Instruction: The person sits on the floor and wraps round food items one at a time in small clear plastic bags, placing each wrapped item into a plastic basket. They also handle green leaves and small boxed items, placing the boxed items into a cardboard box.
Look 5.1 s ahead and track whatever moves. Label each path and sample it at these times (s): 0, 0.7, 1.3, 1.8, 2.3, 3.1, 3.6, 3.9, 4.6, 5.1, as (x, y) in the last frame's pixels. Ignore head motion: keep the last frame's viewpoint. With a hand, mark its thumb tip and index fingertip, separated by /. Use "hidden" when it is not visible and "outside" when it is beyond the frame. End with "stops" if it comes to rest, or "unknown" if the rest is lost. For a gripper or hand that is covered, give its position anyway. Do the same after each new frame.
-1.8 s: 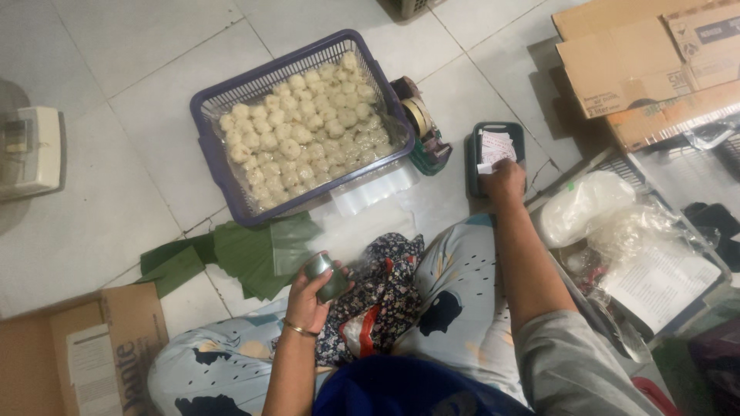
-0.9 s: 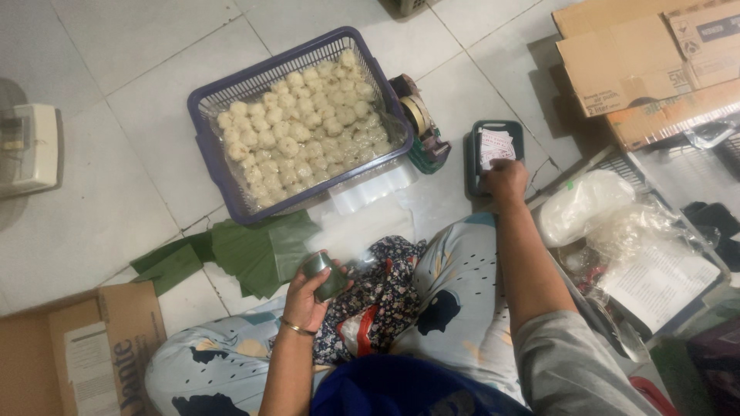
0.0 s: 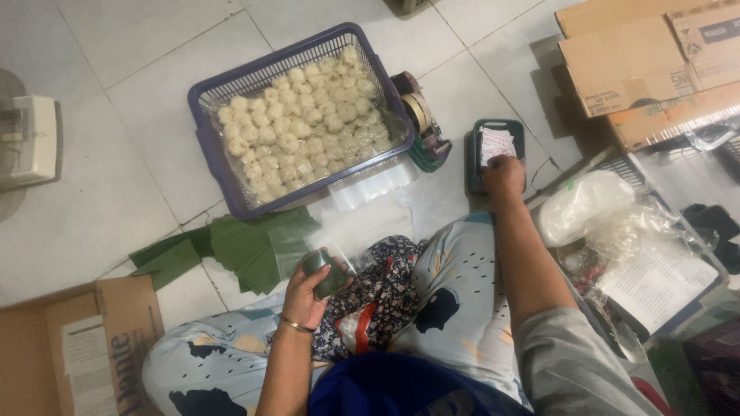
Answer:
green leaf-wrapped packet: (325, 273) (313, 276) (315, 263) (303, 271) (290, 281) (341, 264) (343, 247) (339, 240) (333, 243) (316, 270)
small printed paper label: hidden (491, 145) (492, 145) (348, 278) (294, 277) hidden hidden hidden hidden hidden
left hand: (327, 268)/(324, 251) (315, 270)/(313, 255) (322, 261)/(312, 243) (311, 268)/(294, 245) (302, 275)/(280, 248) (320, 261)/(323, 255) (322, 244)/(323, 241) (331, 248)/(323, 240) (330, 262)/(329, 259) (314, 291)/(296, 269)
right hand: (483, 169)/(490, 161) (497, 138)/(495, 128) (502, 131)/(500, 128) (358, 269)/(356, 264) (303, 266)/(301, 255) (371, 213)/(376, 184) (440, 135)/(436, 138) (450, 150)/(450, 147) (350, 241)/(352, 214) (335, 262)/(320, 244)

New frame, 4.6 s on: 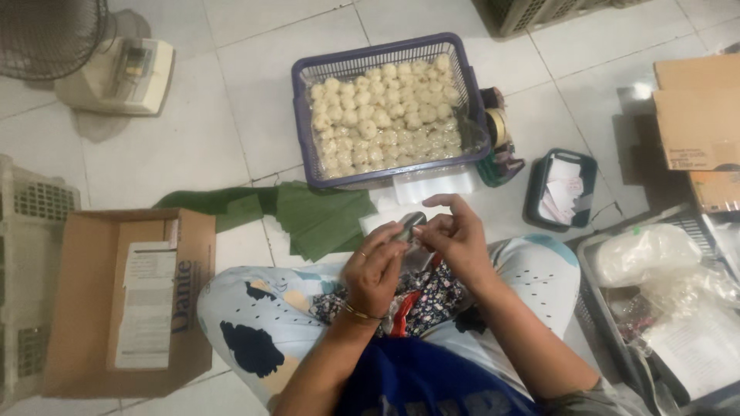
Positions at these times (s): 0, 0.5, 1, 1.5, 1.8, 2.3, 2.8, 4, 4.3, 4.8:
green leaf-wrapped packet: (407, 228) (382, 249) (167, 226) (172, 225) (170, 224) (173, 225) (161, 232) stops
translucent plastic sheet: hidden hidden hidden hidden hidden hidden (393, 238) (384, 250) (203, 58) (366, 132)
left hand: (402, 243)/(403, 240) (382, 265)/(371, 241) (188, 231)/(166, 238) (193, 236)/(172, 234) (194, 236)/(172, 230) (191, 222)/(173, 227) (320, 226)/(311, 222) (353, 242)/(361, 242) (265, 91)/(263, 80) (347, 125)/(344, 118)
right hand: (422, 230)/(428, 206) (398, 247)/(385, 228) (340, 229)/(339, 189) (346, 248)/(344, 224) (334, 256)/(331, 233) (347, 261)/(343, 242) (443, 212)/(445, 209) (400, 225)/(404, 232) (402, 220)/(402, 222) (394, 224)/(394, 225)

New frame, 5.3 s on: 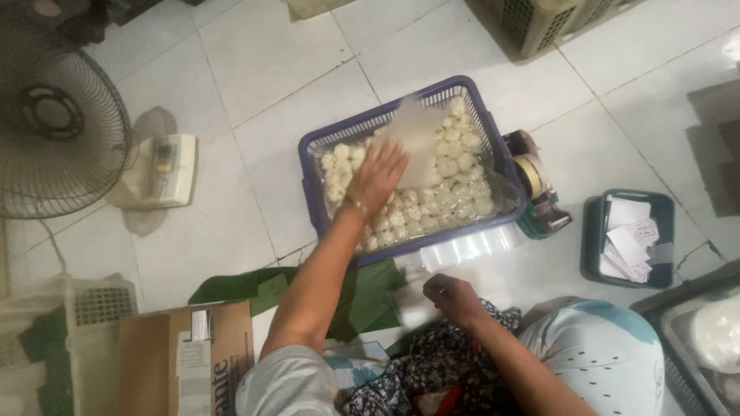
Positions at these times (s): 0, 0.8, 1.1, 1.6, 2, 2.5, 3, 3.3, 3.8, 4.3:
translucent plastic sheet: (413, 139) (371, 204) (402, 236) (402, 335) (385, 343) (348, 332) (385, 325) (410, 313) (430, 292) (401, 322)
round white food ball: hidden (392, 215) (407, 250) (394, 326) (368, 347) (347, 358) (379, 328) (413, 315) (436, 294) (402, 323)
green banana leaf piece: hidden hidden hidden hidden hidden hidden hidden (347, 314) (360, 306) (345, 353)
left hand: (374, 171)/(392, 148) (395, 213)/(393, 202) (400, 250)/(395, 234) (374, 327)/(370, 281) (370, 351)/(370, 313) (371, 346)/(357, 323) (397, 326)/(394, 304) (399, 308)/(413, 295) (344, 310)/(332, 305) (322, 331)/(341, 318)
right hand: (427, 292)/(427, 289) (429, 293)/(429, 290) (425, 289)/(435, 259) (398, 345)/(403, 319) (396, 349)/(385, 327) (370, 371)/(374, 332) (401, 346)/(406, 307) (426, 328)/(424, 302) (443, 303)/(440, 283) (417, 324)/(416, 300)

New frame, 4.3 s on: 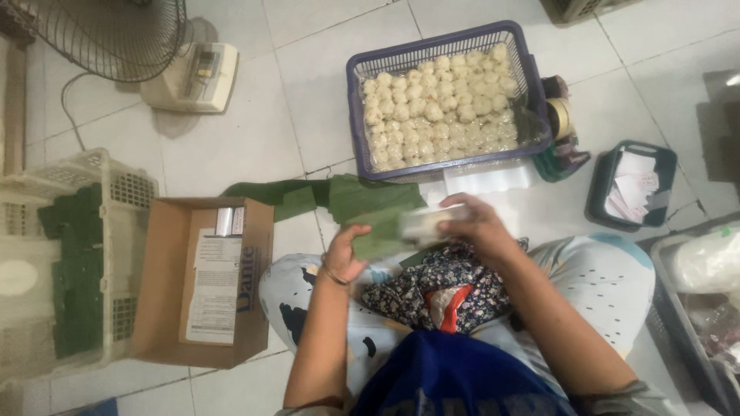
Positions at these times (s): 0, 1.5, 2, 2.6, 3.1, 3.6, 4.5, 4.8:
green banana leaf piece: (382, 235) (432, 214) (459, 209) (481, 183) (482, 188) (443, 209) (404, 233) (425, 228)
clear glossy plastic wrapper: hidden hidden (491, 178) (457, 193) (409, 199) (440, 220) (418, 230) (437, 224)
left hand: (358, 221)/(374, 216) (429, 217)/(404, 190) (439, 205)/(432, 197) (447, 184)/(447, 187) (385, 202)/(381, 202) (419, 209)/(422, 207) (408, 228)/(399, 214) (424, 223)/(417, 208)
right hand: (446, 224)/(445, 207) (444, 217)/(444, 201) (466, 209)/(469, 195) (480, 186)/(489, 170) (481, 187)/(492, 178) (454, 212)/(459, 202) (621, 180)/(623, 177) (619, 195)/(630, 197)

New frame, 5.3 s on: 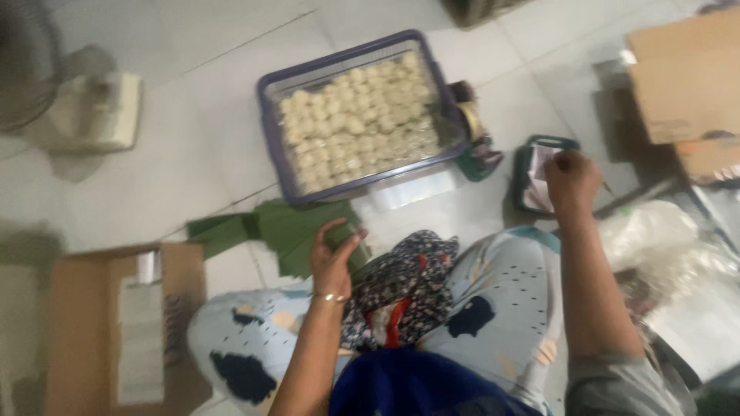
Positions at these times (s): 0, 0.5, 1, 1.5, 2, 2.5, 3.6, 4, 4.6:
green banana leaf piece: (346, 246) (336, 260) (327, 263) (328, 262) (351, 249) (383, 246) (380, 232) (367, 247) (348, 248)
clear glossy plastic wrapper: (353, 243) (343, 257) (334, 261) (329, 265) (351, 252) (384, 249) (379, 233) (366, 247) (347, 249)
small printed paper label: (545, 165) (364, 244) (352, 244) (330, 261) hidden hidden (378, 220) (367, 226) (347, 235)
left hand: (358, 238)/(343, 221) (343, 257)/(331, 229) (331, 257)/(322, 229) (338, 245)/(321, 227) (352, 243)/(351, 228) (364, 237)/(363, 235) (386, 251)/(384, 247) (365, 259)/(361, 253) (352, 270)/(350, 265)
right hand: (545, 161)/(550, 157) (369, 240)/(366, 227) (358, 240)/(358, 228) (343, 258)/(330, 238) (370, 256)/(353, 230) (495, 151)/(497, 148) (412, 226)/(408, 207) (381, 251)/(382, 236) (369, 250)/(377, 219)

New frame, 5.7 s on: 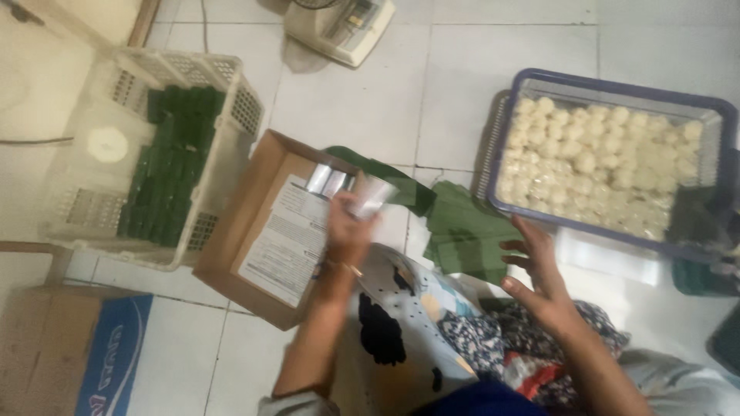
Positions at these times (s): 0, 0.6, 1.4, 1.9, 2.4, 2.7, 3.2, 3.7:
green banana leaf piece: (370, 198) (302, 175) (308, 178) stops
clear glossy plastic wrapper: (370, 198) (302, 175) (308, 178) stops
small printed paper label: (370, 198) (302, 174) (307, 178) stops
translucent plastic sheet: hidden hidden (541, 285) (533, 277) (529, 277) (531, 269) (517, 274) (481, 291)
left hand: (374, 220)/(359, 206) (315, 178)/(302, 180) (514, 284)/(493, 274) (516, 273)/(499, 260) (506, 259)/(505, 254) (518, 279)/(533, 272) (505, 284)/(513, 279) (465, 295)/(465, 288)
right hand: (501, 282)/(516, 222) (499, 280)/(506, 252) (615, 294)/(616, 291) (584, 289)/(582, 288) (567, 289)/(573, 270) (544, 292)/(546, 270) (545, 300)/(544, 264) (535, 293)/(531, 284)

